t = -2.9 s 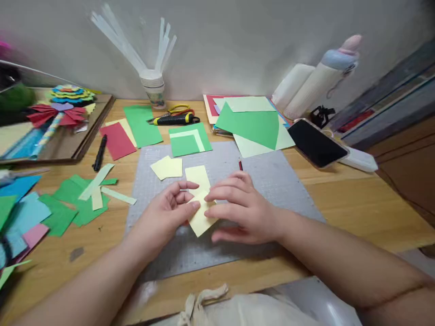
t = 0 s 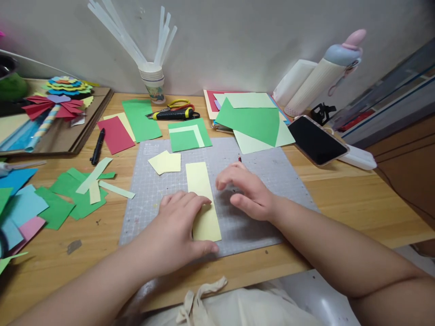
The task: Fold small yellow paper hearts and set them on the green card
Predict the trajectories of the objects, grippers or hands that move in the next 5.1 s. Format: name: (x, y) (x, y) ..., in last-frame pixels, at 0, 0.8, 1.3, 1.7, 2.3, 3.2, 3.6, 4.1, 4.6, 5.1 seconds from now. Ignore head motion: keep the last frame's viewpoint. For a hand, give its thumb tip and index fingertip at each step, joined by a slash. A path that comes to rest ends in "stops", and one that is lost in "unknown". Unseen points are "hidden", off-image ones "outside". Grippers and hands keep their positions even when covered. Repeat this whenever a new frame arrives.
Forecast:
long yellow paper strip: (203, 201) (221, 225) (187, 229) (194, 241) (206, 220) (207, 223) (205, 223) (210, 222) (231, 221) (228, 223)
small yellow paper square: hidden hidden hidden hidden hidden hidden hidden hidden (164, 231) (158, 188)
left hand: (217, 245)/(213, 210) (216, 250)/(208, 257) (155, 243)/(170, 248) (148, 264)/(169, 263) (160, 239)/(170, 219) (160, 240)/(170, 218) (163, 246)/(168, 223) unknown
right hand: (230, 203)/(220, 195) (238, 227)/(206, 208) (226, 204)/(225, 210) (219, 227)/(200, 200) (228, 200)/(225, 202) (231, 203)/(236, 203) (232, 201)/(236, 202) (238, 204)/(243, 205) (245, 203)/(249, 205) (245, 203)/(247, 209)

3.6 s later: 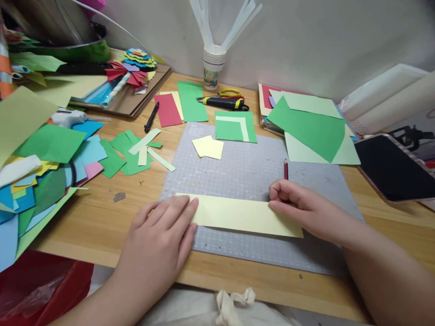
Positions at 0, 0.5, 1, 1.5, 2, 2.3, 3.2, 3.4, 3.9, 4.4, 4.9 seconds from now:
long yellow paper strip: (237, 216) (238, 217) (262, 223) (259, 224) (258, 222) (253, 195) (206, 220) (205, 221) (196, 232) (197, 199) (204, 225)
small yellow paper square: hidden hidden (194, 209) (198, 166) (207, 148) stops
red pencil: (286, 170) (286, 170) (286, 170) (286, 170) (286, 170) (288, 171) (296, 172) (262, 183) (209, 198) (236, 199) (264, 201)
right hand: (271, 203)/(274, 205) (275, 208)/(281, 212) (284, 210)/(288, 214) (285, 210)/(287, 217) (288, 211)/(287, 211) (299, 183)/(296, 178) (285, 173)/(288, 163) (261, 180)/(258, 187) (198, 216)/(204, 213) (213, 188)/(238, 185) (243, 208)/(257, 206)

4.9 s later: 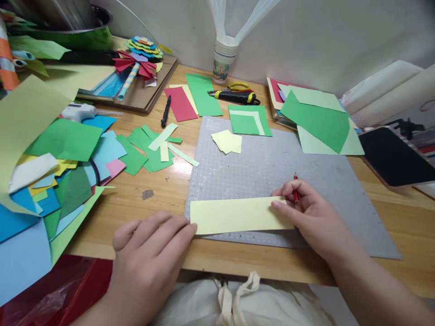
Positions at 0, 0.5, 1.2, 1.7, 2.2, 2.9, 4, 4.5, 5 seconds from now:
long yellow paper strip: (239, 216) (243, 218) (246, 222) (246, 221) (246, 222) (246, 222) (238, 220) (245, 220) (237, 215)
red pencil: (296, 189) (299, 196) (299, 198) (297, 196) (296, 198) (295, 198) (296, 196) hidden hidden
left hand: (181, 235)/(197, 229) (186, 251)/(197, 233) (184, 247)/(194, 231) (183, 248)/(193, 232) (183, 248)/(192, 231) (190, 248)/(199, 229) (196, 227)/(196, 234) (207, 216)/(194, 230) (207, 216)/(194, 228)
right hand: (273, 198)/(286, 195) (273, 209)/(288, 209) (272, 214)/(290, 213) (271, 215)/(290, 215) (271, 216)/(289, 216) (270, 216)/(286, 214) (271, 216)/(279, 215) unknown

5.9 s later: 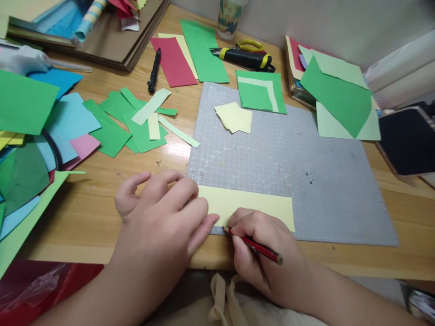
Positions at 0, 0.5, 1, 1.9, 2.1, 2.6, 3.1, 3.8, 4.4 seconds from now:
long yellow paper strip: (241, 205) (240, 204) (236, 208) (243, 209) (243, 209) (243, 209) (249, 210) (308, 174) (268, 160)
small yellow paper square: (232, 118) (232, 118) (232, 118) (233, 108) (234, 105) (231, 104) stops
red pencil: (254, 245) (257, 234) (302, 203) (318, 141) (318, 141) (317, 145) stops
left hand: (207, 208)/(194, 222) (208, 209)/(195, 223) (207, 208)/(194, 216) (231, 126)/(235, 112) (239, 129)/(247, 115) (228, 116)/(210, 111) (226, 201)/(211, 201) (300, 209)/(319, 210) (293, 192)/(279, 185)
right hand: (235, 236)/(241, 246) (238, 233)/(241, 239) (288, 195)/(283, 208) (306, 139)/(296, 130) (307, 140)/(297, 130) (311, 139)/(310, 119) (298, 185)/(279, 165) (326, 150)/(318, 143) (292, 190)/(295, 196)

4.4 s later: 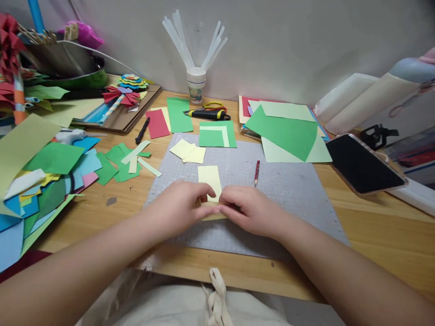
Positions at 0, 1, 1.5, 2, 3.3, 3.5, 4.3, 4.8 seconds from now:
left hand: (217, 209)/(215, 205) (210, 196)/(204, 195) (208, 193)/(204, 193) (205, 191)/(202, 193) (206, 191)/(204, 188) stops
right hand: (218, 208)/(225, 214) (213, 218)/(204, 215) (213, 221)/(205, 219) (214, 221)/(204, 219) (214, 222)/(203, 220) (215, 222)/(203, 219) (221, 221)/(214, 221) (229, 208)/(228, 213)

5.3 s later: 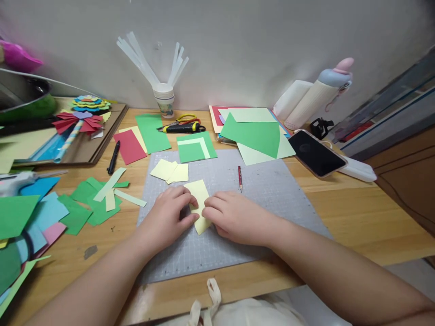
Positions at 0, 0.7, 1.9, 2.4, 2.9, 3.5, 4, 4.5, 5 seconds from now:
long yellow paper strip: (200, 205) (204, 226) (199, 226) (206, 219) (197, 209) (219, 232) (205, 219) (207, 215) (215, 238)
left hand: (198, 212)/(197, 209) (200, 221)/(198, 229) (196, 231)/(200, 237) (184, 226)/(186, 233) (197, 212)/(191, 213) (203, 224)/(196, 205) (196, 220)/(187, 218) (189, 199)/(174, 190) (196, 204)/(191, 194)
right hand: (215, 220)/(208, 219) (214, 221)/(209, 224) (207, 233)/(209, 239) (222, 221)/(226, 230) (207, 213)/(213, 210) (227, 246)/(225, 241) (204, 225)/(206, 230) (224, 223)/(206, 208) (202, 210)/(202, 208)

